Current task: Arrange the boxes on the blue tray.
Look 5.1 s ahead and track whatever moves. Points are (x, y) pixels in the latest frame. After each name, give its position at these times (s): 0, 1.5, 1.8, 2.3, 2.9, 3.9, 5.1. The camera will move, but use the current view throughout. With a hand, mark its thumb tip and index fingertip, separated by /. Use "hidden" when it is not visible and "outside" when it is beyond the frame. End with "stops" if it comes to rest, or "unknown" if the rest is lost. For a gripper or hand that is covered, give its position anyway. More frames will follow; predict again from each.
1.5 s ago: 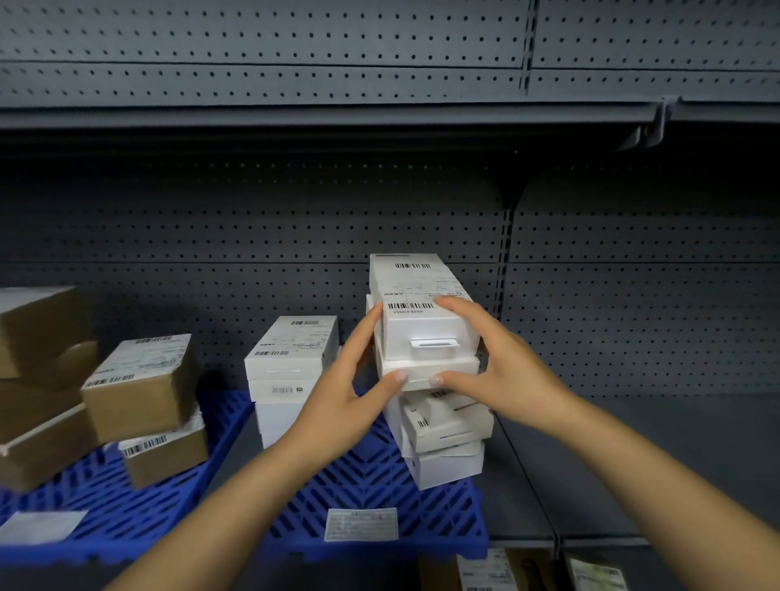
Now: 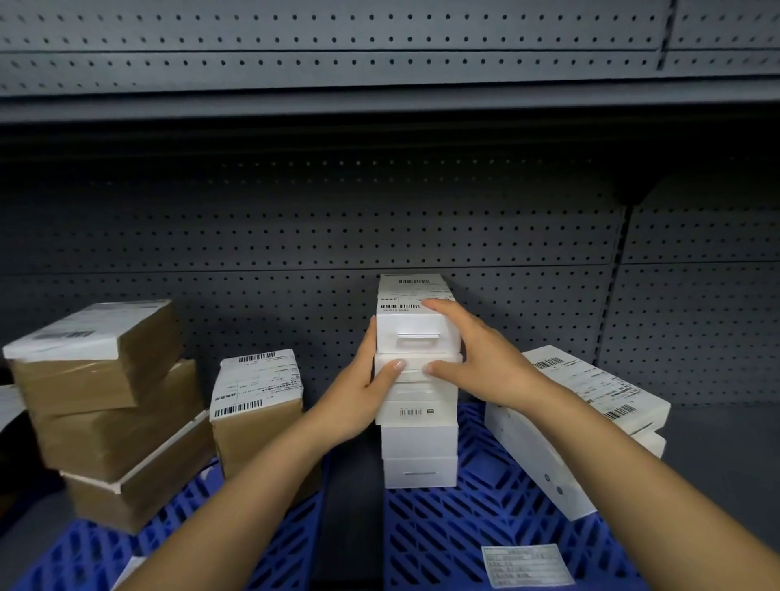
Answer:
white box with hang tab: (416, 314) (420, 306) (493, 298) (626, 363) (640, 379) (637, 310) (465, 241)
stack of three flat white boxes: (591, 396) (591, 396) (591, 396) (591, 396) (591, 396) (602, 390) (454, 323)
left hand: (405, 356)/(397, 307) (411, 343)/(397, 283) (483, 348)/(453, 277) (643, 421)/(588, 345) (623, 401)/(552, 382) (628, 346)/(576, 306) (467, 281)/(410, 183)
right hand: (423, 364)/(422, 296) (440, 342)/(432, 281) (517, 346)/(511, 277) (654, 409)/(640, 345) (712, 428)/(670, 344) (720, 316)/(641, 311) (480, 275)/(508, 187)

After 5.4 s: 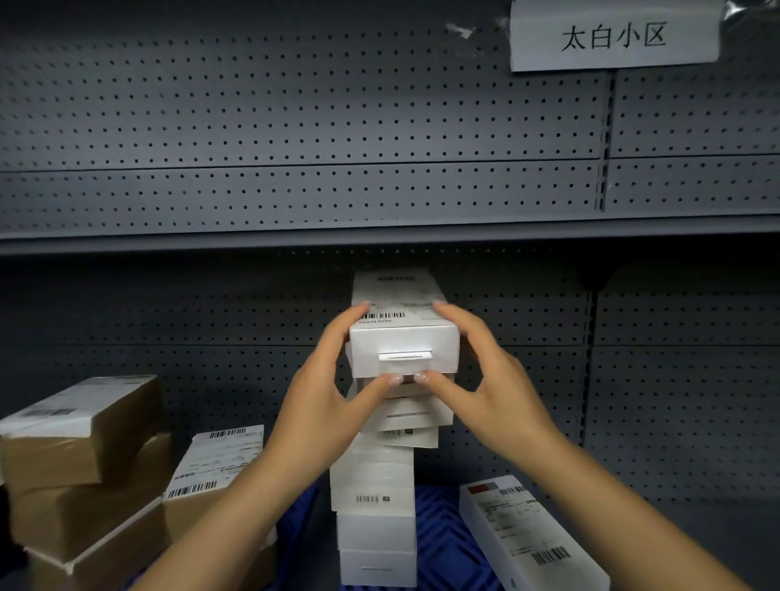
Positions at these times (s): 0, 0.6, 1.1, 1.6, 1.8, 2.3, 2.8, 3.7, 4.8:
white box with hang tab: (401, 324) (614, 429) (570, 527) (551, 523) (543, 517) (538, 506) (535, 496) (529, 484) (545, 512)
long white box with red-marked label: (526, 539) (526, 539) (526, 539) outside outside (516, 580) (522, 571) (525, 557) (529, 556)
left hand: (399, 380)/(371, 302) (605, 509)/(586, 427) outside/(540, 513) outside/(515, 516) outside/(501, 507) (514, 571)/(497, 488) (528, 553)/(500, 482) (521, 538)/(491, 465) (492, 480)/(491, 410)
right hand: (418, 373)/(435, 301) (640, 516)/(647, 436) outside/(589, 520) (578, 587)/(568, 514) (572, 579)/(563, 510) (559, 555)/(550, 498) (558, 545)/(545, 489) (554, 541)/(541, 482) (523, 460)/(518, 385)

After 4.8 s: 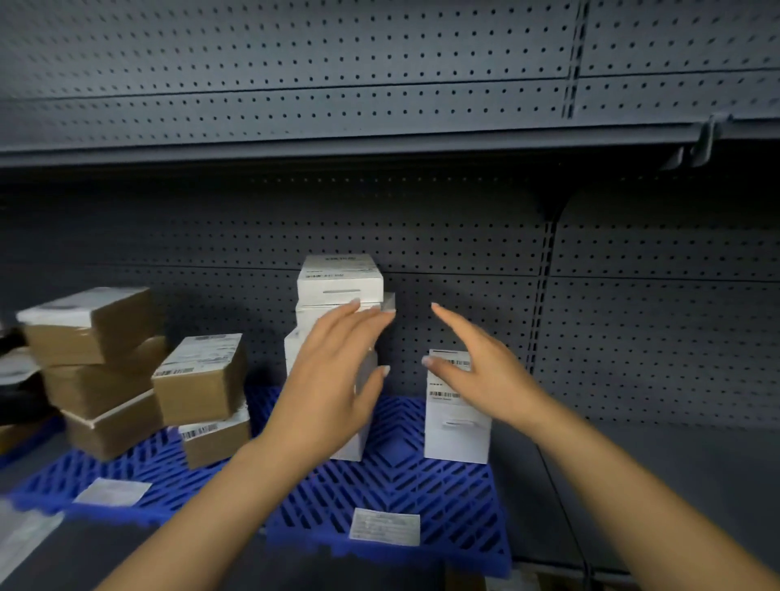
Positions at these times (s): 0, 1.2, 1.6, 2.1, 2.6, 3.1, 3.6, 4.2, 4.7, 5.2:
stack of three flat white boxes: (341, 290) (406, 285) (455, 339) (458, 350) (453, 356) (455, 353) stops
left hand: (387, 366)/(389, 310) (394, 313)/(367, 255) (449, 365)/(421, 313) (447, 374)/(438, 338) (438, 384)/(436, 354) (447, 387)/(430, 349) (451, 365)/(449, 330) (452, 362)/(446, 329) (451, 390)/(439, 327) (447, 375)/(424, 320)
right hand: (423, 356)/(432, 296) (404, 325)/(466, 256) (462, 385)/(508, 314) (480, 396)/(503, 330) (470, 404)/(502, 342) (470, 407)/(499, 347) (474, 376)/(476, 329) (485, 369)/(479, 325) (479, 381)/(476, 328) (484, 379)/(482, 325)

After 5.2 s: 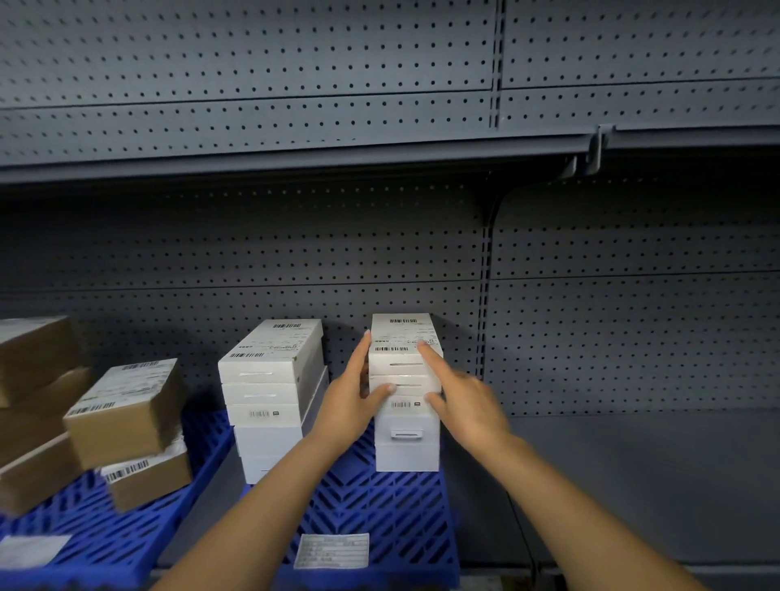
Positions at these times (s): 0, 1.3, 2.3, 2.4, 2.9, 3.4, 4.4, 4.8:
left hand: (393, 386)/(368, 332) (386, 359)/(375, 334) (382, 415)/(380, 379) (384, 416)/(381, 378) (388, 419)/(384, 378) (391, 425)/(378, 372) (362, 431)/(341, 370) (251, 458)/(240, 396)
right hand: (429, 387)/(424, 333) (431, 372)/(423, 340) (430, 411)/(443, 361) (429, 412)/(440, 365) (429, 401)/(429, 372) (438, 387)/(432, 378) (412, 397)/(423, 349) (286, 436)/(291, 381)

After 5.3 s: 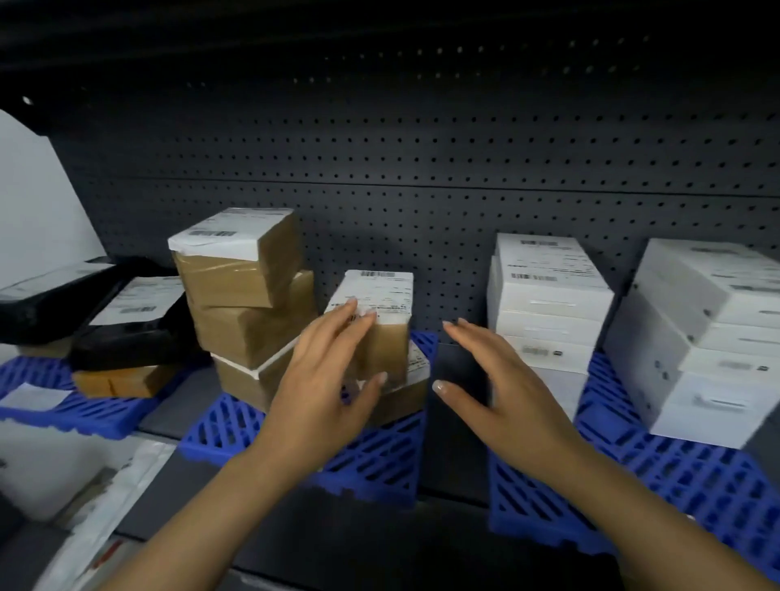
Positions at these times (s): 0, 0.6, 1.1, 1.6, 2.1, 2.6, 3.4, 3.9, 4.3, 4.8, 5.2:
small brown box with white top label: (375, 323) (371, 319) (380, 316) (397, 304) (398, 297) (406, 292) stops
small brown box with barcode on its edge: (400, 392) (400, 392) (400, 392) (384, 376) (390, 367) (396, 358) (401, 351) stops
taped brown box with white top: (239, 256) (239, 256) (239, 256) (239, 256) (239, 256) (239, 256) (239, 256) (239, 256) (239, 256) (239, 256) (262, 254)
left hand: (385, 373)/(369, 313) (366, 365)/(336, 296) (386, 375)/(355, 300) (378, 356)/(368, 288) (380, 345)/(373, 278) (388, 337)/(376, 270) (389, 328)/(380, 267) (387, 324)/(346, 249) (339, 363)/(323, 297) (226, 397)/(196, 348) (232, 355)/(212, 313)
right hand: (435, 384)/(440, 319) (364, 357)/(391, 294) (376, 347)/(405, 288) (387, 331)/(418, 280) (400, 318)/(439, 262) (403, 324)/(427, 266) (410, 323)/(434, 259) (403, 317)/(442, 250) (360, 346)/(378, 274) (270, 380)/(298, 318) (243, 366)/(290, 322)

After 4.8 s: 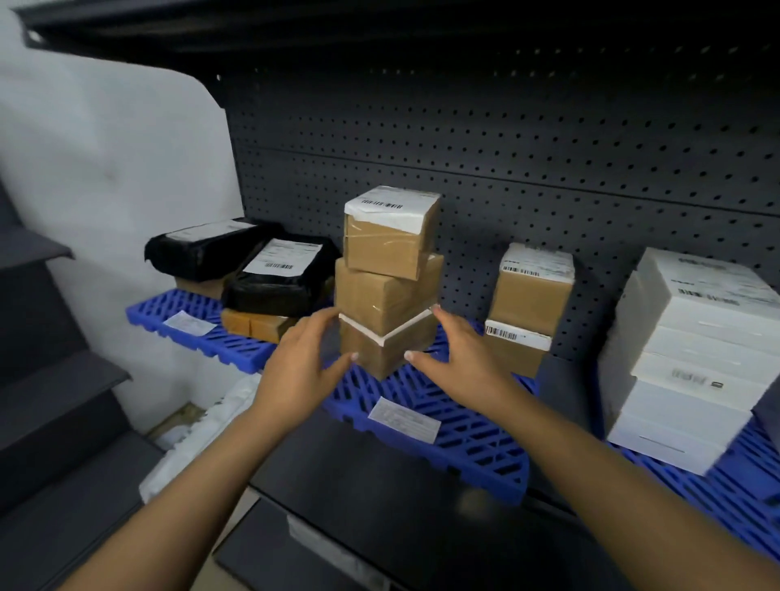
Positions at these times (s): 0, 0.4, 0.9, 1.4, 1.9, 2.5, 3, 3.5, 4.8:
taped brown box with white top: (391, 232) (393, 230) (417, 224) (423, 216) (427, 217) (419, 216) (402, 206) (404, 207) (417, 214)
plain taped brown box: (386, 294) (382, 296) (395, 286) (407, 275) (408, 274) (399, 269) (389, 262) (389, 262) (402, 270)
brown box with white label edge: (385, 345) (376, 348) (386, 336) (394, 319) (394, 312) (381, 304) (375, 301) (375, 301) (384, 306)
left hand: (359, 355)/(341, 306) (364, 319)/(350, 279) (374, 307)/(375, 304) (386, 295)/(389, 289) (392, 295)/(385, 273) (393, 284)/(388, 263) (393, 222)/(388, 188) (389, 217)/(387, 197) (394, 293)/(395, 263)
right hand: (404, 348)/(431, 297) (375, 331)/(414, 300) (395, 318)/(427, 295) (411, 307)/(423, 294) (415, 301)/(430, 292) (405, 288)/(439, 272) (407, 236)/(452, 188) (408, 244)/(450, 196) (399, 302)/(425, 278)

